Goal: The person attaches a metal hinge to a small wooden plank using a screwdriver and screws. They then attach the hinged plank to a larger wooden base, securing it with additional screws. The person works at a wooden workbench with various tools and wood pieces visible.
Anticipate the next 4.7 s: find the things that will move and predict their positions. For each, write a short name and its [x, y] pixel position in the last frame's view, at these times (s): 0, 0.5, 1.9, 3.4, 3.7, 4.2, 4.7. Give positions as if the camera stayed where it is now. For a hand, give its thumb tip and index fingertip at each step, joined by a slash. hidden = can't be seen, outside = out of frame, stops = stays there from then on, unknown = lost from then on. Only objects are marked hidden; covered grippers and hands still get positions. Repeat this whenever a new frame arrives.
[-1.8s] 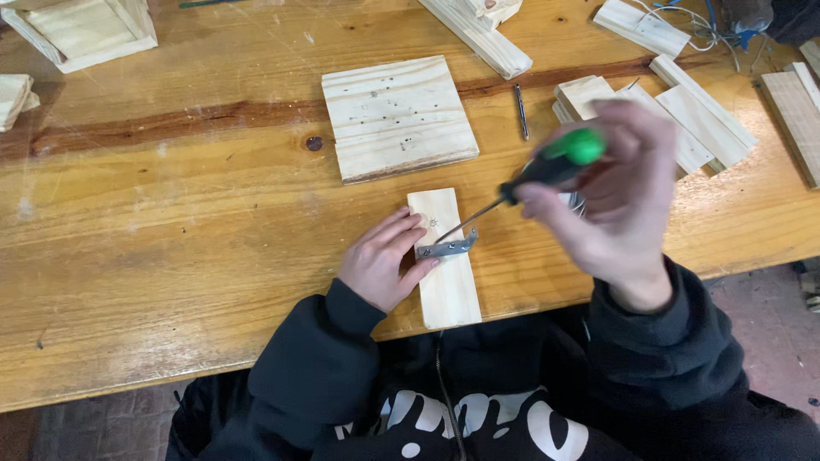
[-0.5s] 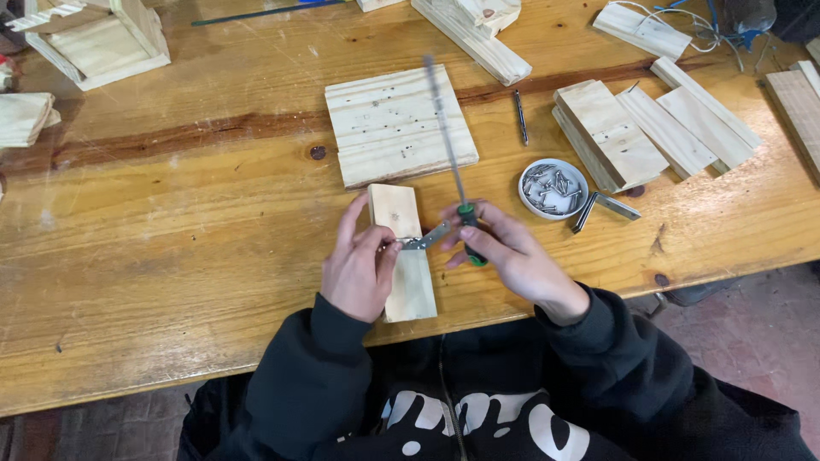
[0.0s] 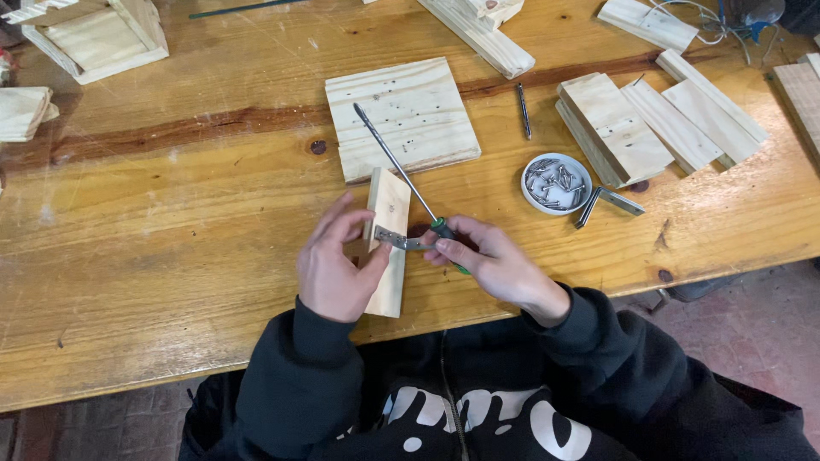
green and black screwdriver: [423, 204] [466, 204] [460, 260] stops
small wooden plank with metal bracket: [387, 242] [359, 237] [356, 217] stops
left hand: [384, 243]/[374, 216] [358, 243]/[344, 236] [356, 235]/[340, 235] [357, 234]/[339, 239] stops
right hand: [438, 242]/[426, 244] [485, 241]/[477, 220] [485, 274]/[473, 266] [481, 273]/[488, 262] [483, 270]/[477, 265] [483, 268]/[475, 260] [488, 274]/[474, 270]

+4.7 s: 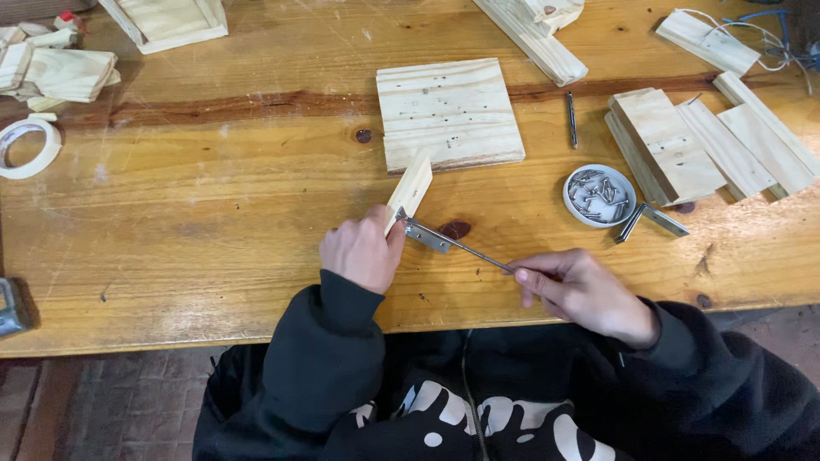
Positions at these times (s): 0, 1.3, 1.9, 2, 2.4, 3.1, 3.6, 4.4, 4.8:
green and black screwdriver: [500, 265] [502, 272] [504, 266] [500, 263] [507, 266] [495, 260] [493, 262] [501, 256] [586, 216]
left hand: [399, 224]/[382, 230] [407, 225]/[385, 229] [410, 231]/[390, 234] [407, 231]/[389, 234] [405, 231]/[387, 232] [409, 229]/[399, 211] [406, 226]/[395, 215] stops
right hand: [523, 278]/[509, 273] [516, 292]/[503, 263] [535, 285]/[509, 264] [528, 286]/[502, 270] [523, 278]/[509, 285] [523, 282]/[494, 255] [517, 280]/[489, 261] [519, 269]/[496, 249] [584, 254]/[579, 234]

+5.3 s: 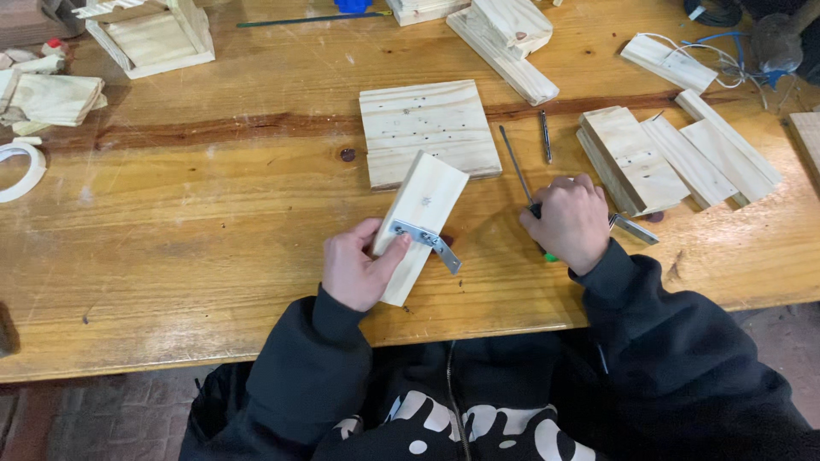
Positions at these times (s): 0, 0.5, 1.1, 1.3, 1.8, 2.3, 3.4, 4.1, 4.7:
green and black screwdriver: [529, 197] [532, 173] stops
small wooden plank with metal bracket: [418, 228] [430, 236] [453, 247] [478, 223] [517, 190] [515, 201] [491, 181] [482, 164] [490, 164]
square wooden base board with holes: [428, 133] [428, 133] [428, 133] [428, 133] [428, 133] [428, 135] [410, 189] [414, 200] [461, 250]
left hand: [408, 239]/[404, 234] [424, 254]/[410, 253] [450, 260]/[434, 250] [431, 238]/[412, 211] [443, 195]/[428, 169] [432, 202]/[430, 168] [423, 258]/[418, 228] [421, 186]/[377, 146] [474, 254]/[436, 191]
right hand: [520, 216]/[536, 206] [504, 211]/[502, 202] [468, 236]/[463, 236] [492, 225]/[489, 221] [530, 203]/[529, 187] [525, 208]/[524, 174] [507, 180]/[496, 155] [496, 162]/[486, 144] [505, 167]/[499, 144]

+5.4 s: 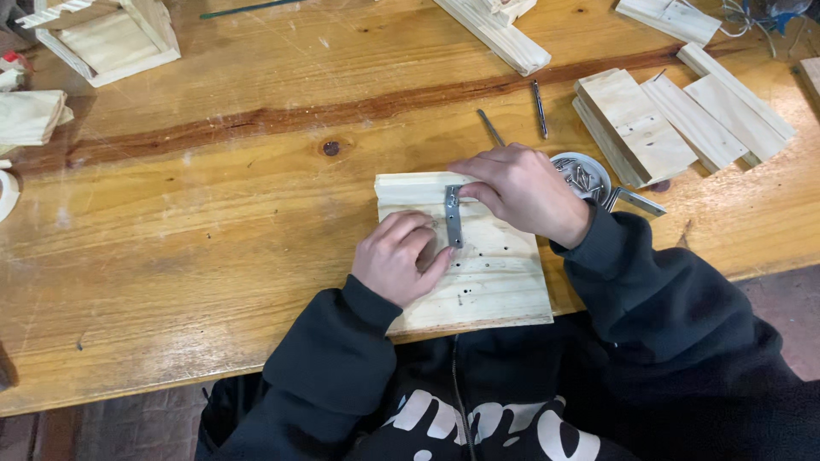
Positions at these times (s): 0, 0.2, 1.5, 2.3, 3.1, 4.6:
left hand: [452, 248]/[433, 236] [455, 258]/[441, 239] [456, 263]/[455, 242] stops
right hand: [459, 189]/[456, 170] [457, 190]/[452, 170] [508, 175]/[507, 154] [576, 170]/[573, 158] [572, 189]/[576, 192] [467, 237]/[458, 244]

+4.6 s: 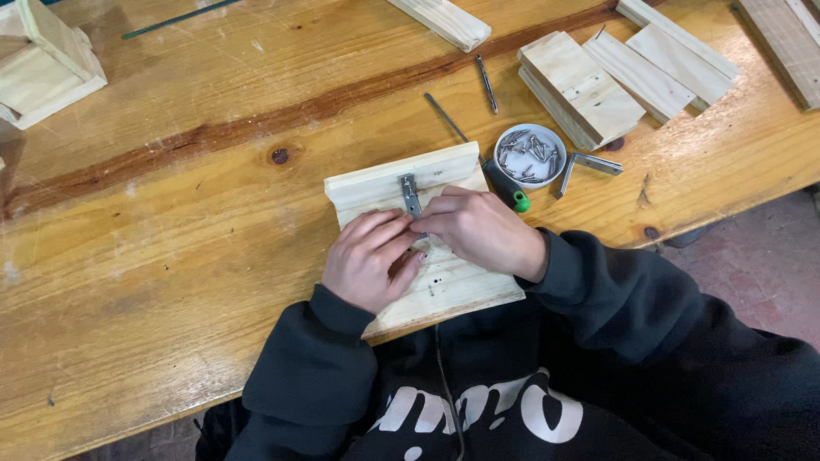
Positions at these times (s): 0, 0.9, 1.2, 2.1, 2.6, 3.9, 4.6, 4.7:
green and black screwdriver: [482, 159] [482, 159] [486, 153] [475, 165] [456, 169] [427, 156] [410, 179] [404, 179]
left hand: [423, 255]/[417, 235] [421, 254]/[417, 235] [421, 256]/[419, 236] [421, 253]/[417, 236] [420, 253]/[418, 235] [416, 251]/[419, 238] [407, 245]/[414, 236] [407, 246]/[414, 238]
right hand: [427, 226]/[419, 235] [495, 200]/[499, 189] [507, 203]/[518, 178] [510, 145]/[494, 106] [480, 156]/[462, 116] [411, 137]/[442, 71] [420, 177]/[408, 126] [405, 182]/[394, 131]

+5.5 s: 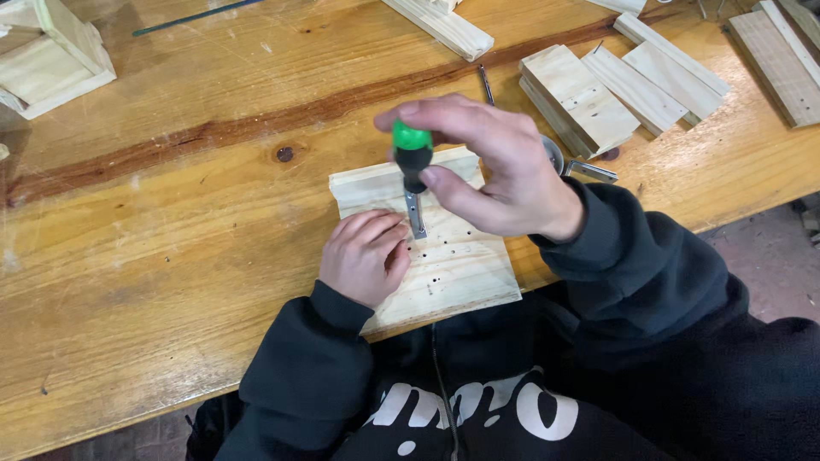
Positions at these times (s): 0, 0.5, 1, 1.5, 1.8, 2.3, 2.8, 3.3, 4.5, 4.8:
green and black screwdriver: [414, 175] [422, 163] [434, 155] [417, 160] [410, 179] [413, 171] [417, 165] [594, 156] [508, 191] [508, 191]
left hand: [401, 242]/[408, 231] [401, 242]/[408, 231] [402, 242]/[407, 231] [401, 243]/[406, 231] [402, 245]/[407, 233] [404, 243]/[407, 231] [404, 245]/[407, 231] [446, 274]/[404, 216] [439, 256]/[400, 210] [436, 256]/[399, 212]
right hand: [425, 165]/[404, 113] [413, 174]/[419, 122] [407, 164]/[440, 104] [408, 169]/[410, 112] [406, 180]/[401, 128] [420, 168]/[414, 118] [409, 180]/[413, 116] [615, 164]/[670, 127] [528, 178]/[534, 170] [519, 172]/[514, 179]

